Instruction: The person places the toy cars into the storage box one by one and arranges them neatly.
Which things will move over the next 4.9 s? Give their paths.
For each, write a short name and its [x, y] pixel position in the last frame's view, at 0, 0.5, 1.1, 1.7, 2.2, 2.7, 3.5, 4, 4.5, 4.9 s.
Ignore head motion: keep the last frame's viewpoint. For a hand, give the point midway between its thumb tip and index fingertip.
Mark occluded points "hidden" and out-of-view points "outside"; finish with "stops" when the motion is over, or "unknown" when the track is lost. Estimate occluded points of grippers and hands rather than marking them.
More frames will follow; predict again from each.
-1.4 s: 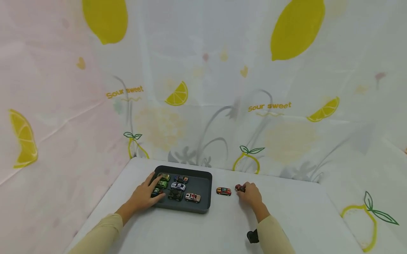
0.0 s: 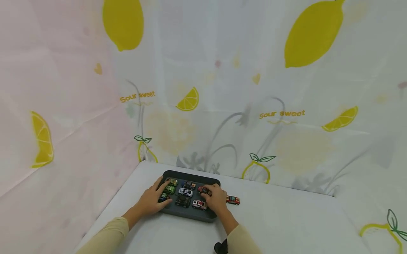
right hand: [198, 191] [199, 191] [198, 192] [198, 194] [198, 194] [204, 181] [240, 188] [242, 192] [237, 194] [233, 195]

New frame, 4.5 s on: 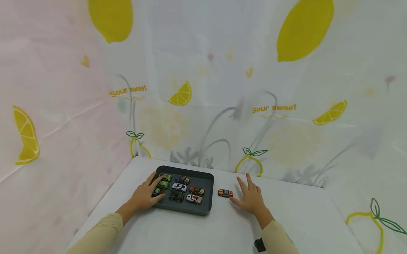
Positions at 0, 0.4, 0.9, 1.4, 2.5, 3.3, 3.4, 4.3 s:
orange and black toy car: [225, 193] [225, 193] [225, 193] [225, 193] [223, 185] [206, 177] [203, 177] [197, 181]
right hand: [231, 188] [227, 189] [225, 191] [223, 191] [221, 188] [201, 179] [199, 179] [195, 181]

